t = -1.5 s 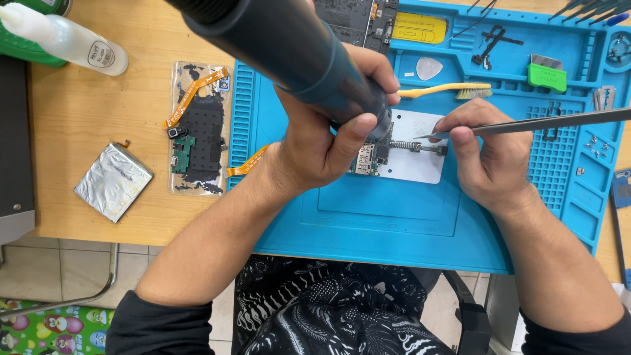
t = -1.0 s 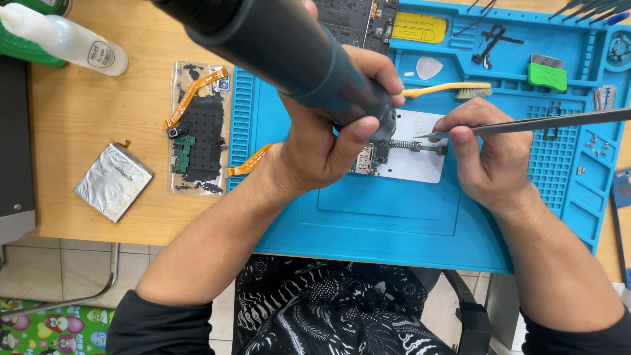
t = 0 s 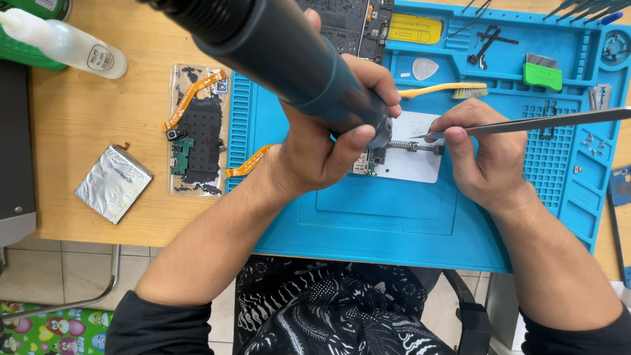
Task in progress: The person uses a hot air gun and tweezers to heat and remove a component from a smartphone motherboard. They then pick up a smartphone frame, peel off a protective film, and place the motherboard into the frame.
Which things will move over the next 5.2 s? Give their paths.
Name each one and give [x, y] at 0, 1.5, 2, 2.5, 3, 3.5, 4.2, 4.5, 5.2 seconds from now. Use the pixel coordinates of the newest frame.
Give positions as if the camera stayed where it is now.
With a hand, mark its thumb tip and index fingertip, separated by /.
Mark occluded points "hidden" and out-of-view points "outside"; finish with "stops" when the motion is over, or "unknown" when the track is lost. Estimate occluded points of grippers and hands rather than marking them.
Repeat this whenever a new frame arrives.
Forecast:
hot air gun: [298, 63] [289, 68] [294, 57] [300, 68] [256, 37] [261, 75] [236, 10] [238, 26] [272, 167]
metal tweezers: [527, 123] [515, 124] [513, 124] [533, 128] [536, 119] [483, 173] [515, 131] [512, 135] [424, 26]
black phone display chassis: [351, 25] [351, 25] [351, 25] [351, 25] [351, 25] [351, 25] [351, 25] [351, 25] outside
left hand: [370, 128]/[335, 38] [353, 121]/[290, 15] [357, 112]/[310, 14] [359, 115]/[282, 8] [330, 94]/[271, 18] [336, 114]/[242, 21] [322, 98]/outside [323, 104]/outside [342, 166]/[377, 126]
right hand: [452, 128]/[437, 129] [451, 127]/[436, 128] [457, 124]/[433, 127] [470, 125]/[448, 126] [475, 115]/[449, 116] [448, 143]/[433, 129] [467, 113]/[441, 97] [450, 112]/[441, 96] [375, 61]/[408, 29]

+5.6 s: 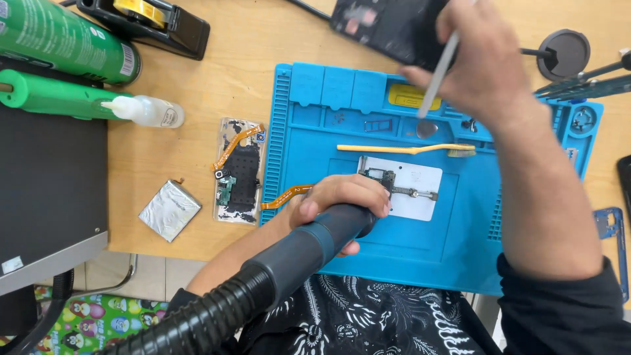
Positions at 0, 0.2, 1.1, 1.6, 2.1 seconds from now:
hot air gun: [311, 247] [307, 253] [290, 193] [220, 149] [293, 147]
metal tweezers: [444, 61] [426, 63] [464, 209] [435, 191] [452, 206]
black phone display chassis: [396, 25] [381, 49] [362, 81] stops
metal board holder with motherboard: [400, 188] [400, 188] [398, 189] [393, 171] [396, 171]
left hand: [353, 246]/[381, 215] [349, 249]/[378, 218] [338, 219]/[350, 174] [309, 197]/[327, 148] [344, 179]/[338, 120]
right hand: [403, 81]/[447, 45] [397, 99]/[429, 55] [441, 193]/[429, 172] [415, 175]/[417, 170] [429, 185]/[431, 168]

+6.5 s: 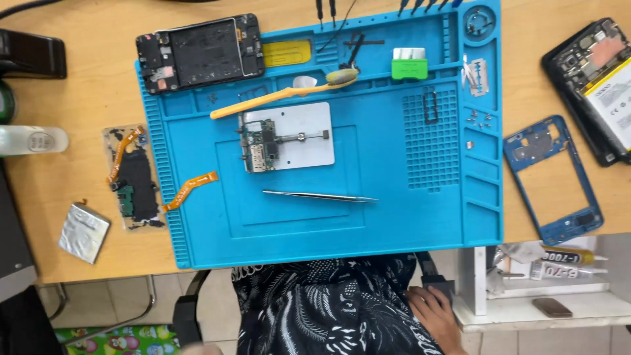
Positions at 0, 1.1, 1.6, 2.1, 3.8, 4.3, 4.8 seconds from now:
right hand: [418, 299]/[407, 293] outside [435, 345]/[461, 350] outside outside unknown

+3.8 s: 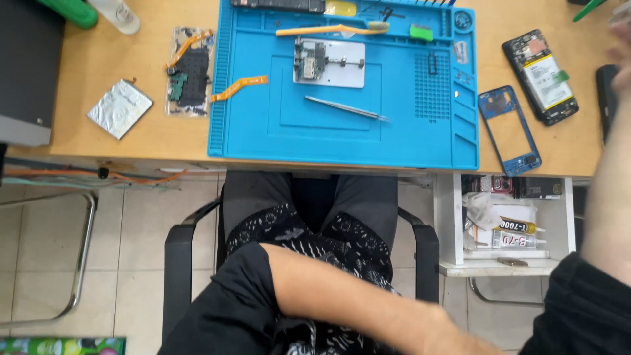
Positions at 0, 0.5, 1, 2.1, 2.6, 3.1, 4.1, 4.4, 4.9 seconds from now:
opened Oppo phone with battery: [541, 77] [541, 77] [541, 77] [550, 79] [587, 70] [561, 47] [348, 153] [348, 155] [359, 157]
left hand: [431, 309]/[416, 297] [452, 291]/[444, 302] outside [329, 209]/[330, 202] [331, 207]/[331, 201] [399, 170]/[407, 152] [320, 187]/[329, 148] [321, 188]/[330, 150] [329, 194]/[337, 154]

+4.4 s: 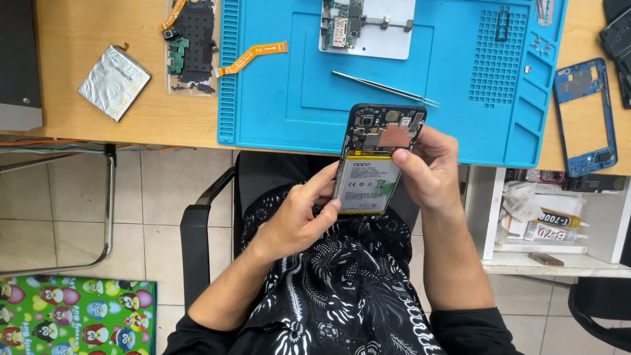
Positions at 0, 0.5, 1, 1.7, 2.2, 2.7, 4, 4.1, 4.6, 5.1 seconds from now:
metal tweezers: [385, 89] [385, 89] [385, 89] [385, 89] [385, 89] [385, 89] outside [261, 6] [247, 17] [247, 17]
opened Oppo phone with battery: [376, 161] [389, 165] [381, 169] [254, 106] stops
black phone mid-frame: hidden hidden hidden outside outside [493, 118] [469, 115] stops
left hand: [341, 199]/[353, 154] [350, 209]/[362, 160] [350, 217]/[356, 160] [229, 103]/[226, 83] [255, 119]/[226, 86] [313, 123]/[309, 96] [251, 17]/[242, 14] [244, 18]/[234, 15] [410, 192]/[419, 187] [366, 144]/[365, 141]
right hand: [393, 151]/[388, 136] [412, 152]/[399, 138] [426, 172]/[401, 145] outside outside [500, 151]/[554, 102] outside [610, 86]/[611, 87] [412, 198]/[420, 178] [444, 153]/[457, 139]

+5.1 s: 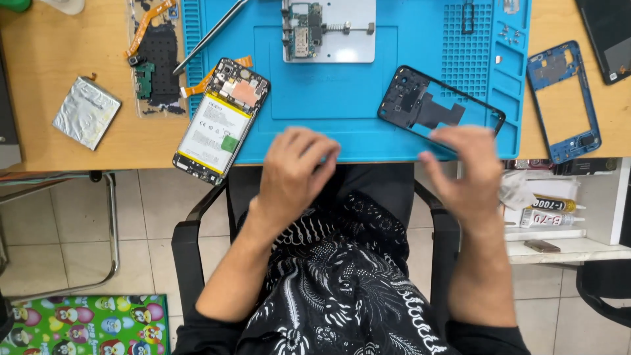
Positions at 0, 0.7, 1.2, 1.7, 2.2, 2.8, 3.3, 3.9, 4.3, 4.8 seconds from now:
black phone mid-frame: [441, 108] [422, 111] [431, 115] [434, 116] [433, 119] [433, 120] [437, 120] [443, 232] [426, 276] [420, 277]
left hand: [338, 151]/[337, 149] [325, 135]/[323, 132] [347, 127]/[341, 136] [398, 123]/[394, 132] [400, 126]/[400, 133] [401, 131]/[403, 129] [369, 116]/[374, 81] [344, 223]/[328, 187] [320, 257]/[320, 236] [301, 280]/[336, 230]
right hand: [418, 153]/[429, 138] [423, 133]/[451, 97] [421, 131]/[452, 111] [420, 141]/[451, 121] [420, 141]/[448, 121] [421, 141]/[449, 122] [460, 153]/[530, 125] [429, 245]/[425, 234] [454, 254]/[466, 249] [428, 277]/[418, 272]

